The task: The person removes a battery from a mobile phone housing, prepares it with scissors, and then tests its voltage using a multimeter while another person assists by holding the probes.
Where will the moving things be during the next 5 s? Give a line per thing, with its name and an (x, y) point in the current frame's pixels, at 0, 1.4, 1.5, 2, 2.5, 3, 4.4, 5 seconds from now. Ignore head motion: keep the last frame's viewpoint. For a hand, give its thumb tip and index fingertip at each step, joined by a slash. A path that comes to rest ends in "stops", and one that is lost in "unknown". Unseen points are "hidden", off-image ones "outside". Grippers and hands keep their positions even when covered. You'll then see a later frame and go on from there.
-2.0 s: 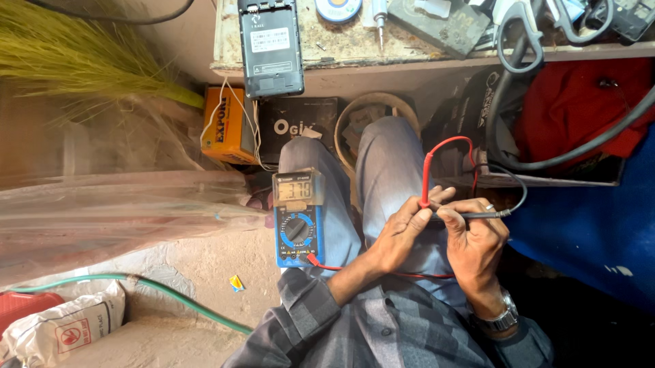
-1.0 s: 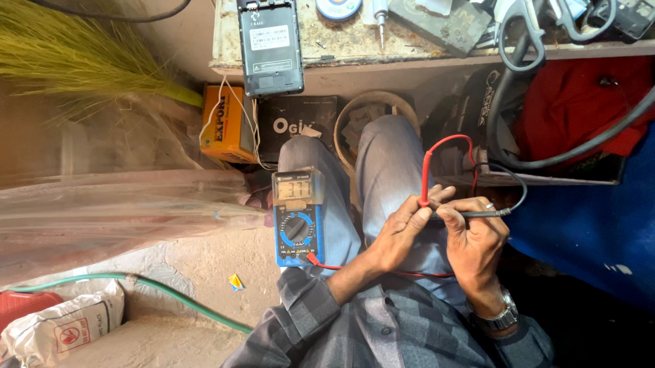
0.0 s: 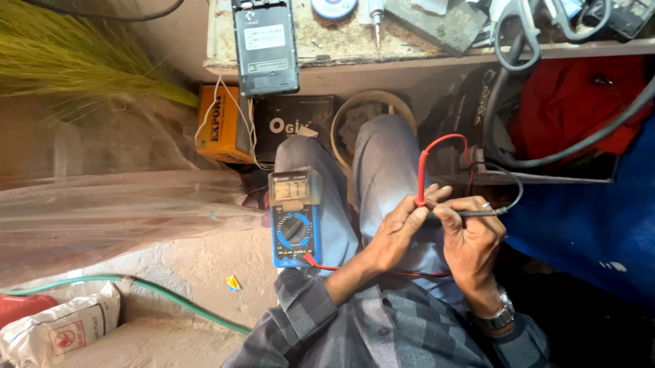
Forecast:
red multimeter probe: (422, 181) (420, 181) (421, 181) (421, 180) (422, 180) (420, 181) (378, 177) (378, 177)
black multimeter probe: (471, 213) (468, 212) (469, 212) (470, 212) (471, 213) (471, 213) (479, 210) (485, 198)
flat black phone battery: (433, 221) (430, 221) (430, 221) (432, 221) (433, 221) (433, 221) (430, 219) (404, 234)
left hand: (425, 210)/(440, 202) (423, 210)/(437, 201) (424, 210)/(438, 201) (425, 210)/(440, 203) (425, 210)/(440, 203) (425, 209)/(440, 202) (422, 226)/(420, 217) (391, 236)/(396, 227)
right hand: (435, 206)/(442, 207) (433, 206)/(440, 205) (433, 206)/(440, 205) (434, 206)/(440, 205) (434, 206)/(444, 206) (435, 206)/(444, 206) (445, 202)/(449, 204) (469, 198)/(456, 195)

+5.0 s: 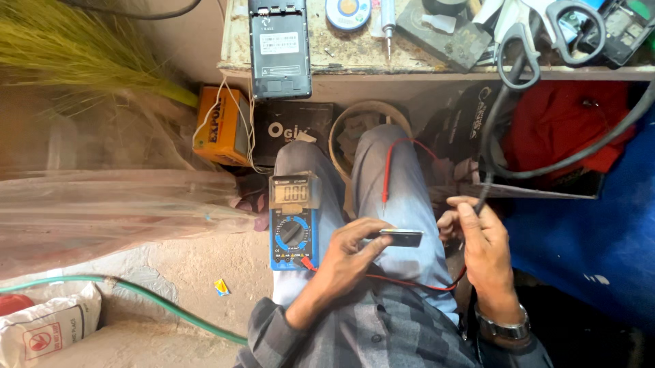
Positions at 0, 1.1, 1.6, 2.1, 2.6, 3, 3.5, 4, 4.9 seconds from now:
blue digital multimeter: (293, 222) (293, 222) (293, 222) (296, 225) (303, 224) (295, 229) (291, 230) (286, 230) (276, 219)
black multimeter probe: (478, 208) hidden (424, 194) (309, 222) (322, 223) (314, 231) (310, 229) (328, 220) (464, 183)
flat black phone battery: (401, 238) (368, 238) (259, 270) (283, 278) (306, 284) (307, 285) (302, 283) (304, 280) (353, 247)
left hand: (389, 240)/(393, 231) (357, 232)/(358, 227) (249, 250)/(263, 234) (286, 247)/(287, 244) (309, 259)/(300, 250) (308, 258)/(304, 252) (306, 259)/(305, 250) (307, 256)/(303, 247) (361, 211)/(340, 172)
right hand: (463, 206)/(450, 204) (427, 221)/(440, 202) (412, 204)/(405, 203) (307, 244)/(321, 231) (312, 238)/(330, 229) (319, 239)/(314, 225) (324, 243)/(308, 234) (326, 222)/(321, 211) (436, 202)/(440, 205)

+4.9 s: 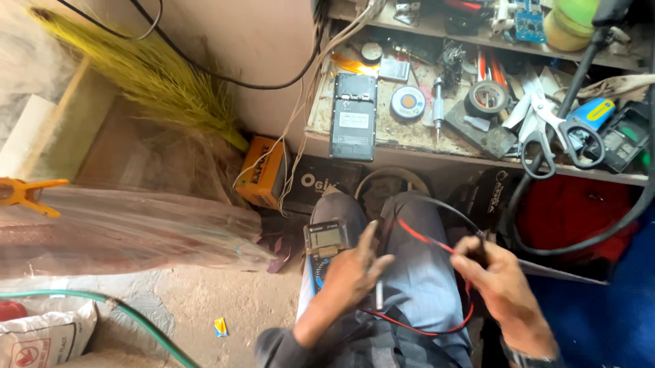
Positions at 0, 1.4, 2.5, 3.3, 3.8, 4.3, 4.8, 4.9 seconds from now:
red multimeter probe: (413, 232) (318, 102) (323, 106) (324, 107) (325, 107) (322, 109) (418, 238) (433, 265)
black multimeter probe: (481, 248) (402, 141) (378, 121) (378, 123) (377, 122) (376, 123) (438, 254) (454, 267)
flat black phone battery: (379, 292) (307, 156) (315, 154) (316, 154) (318, 152) (315, 156) (410, 282) (418, 291)
left hand: (389, 260)/(373, 224) (298, 107)/(299, 100) (307, 105)/(308, 104) (308, 106)/(306, 103) (305, 111)/(307, 106) (305, 110)/(307, 101) (417, 248)/(415, 237) (422, 252)/(421, 246)
right hand: (456, 262)/(458, 265) (391, 139)/(394, 131) (368, 120)/(367, 110) (365, 122)/(365, 112) (365, 119)/(365, 111) (364, 120)/(364, 113) (423, 251)/(415, 231) (432, 267)/(423, 247)

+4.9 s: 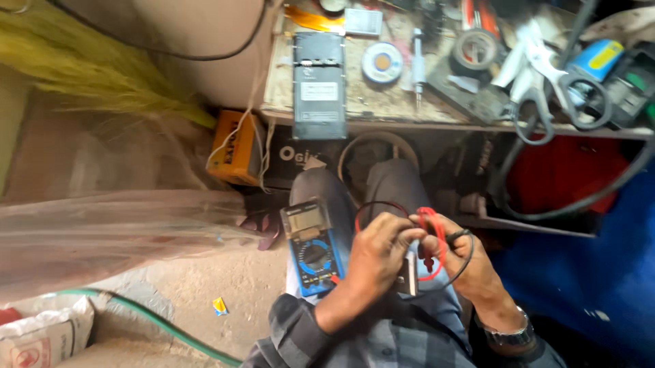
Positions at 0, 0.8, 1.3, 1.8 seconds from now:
flat black phone battery: (410, 271) (373, 262) (395, 246) (390, 251)
left hand: (413, 230)/(411, 222) (353, 210)/(377, 210) (380, 242)/(384, 231) (372, 246)/(378, 237)
right hand: (425, 241)/(415, 220) (373, 296)/(386, 265) (418, 246)/(404, 239) (414, 253)/(402, 246)

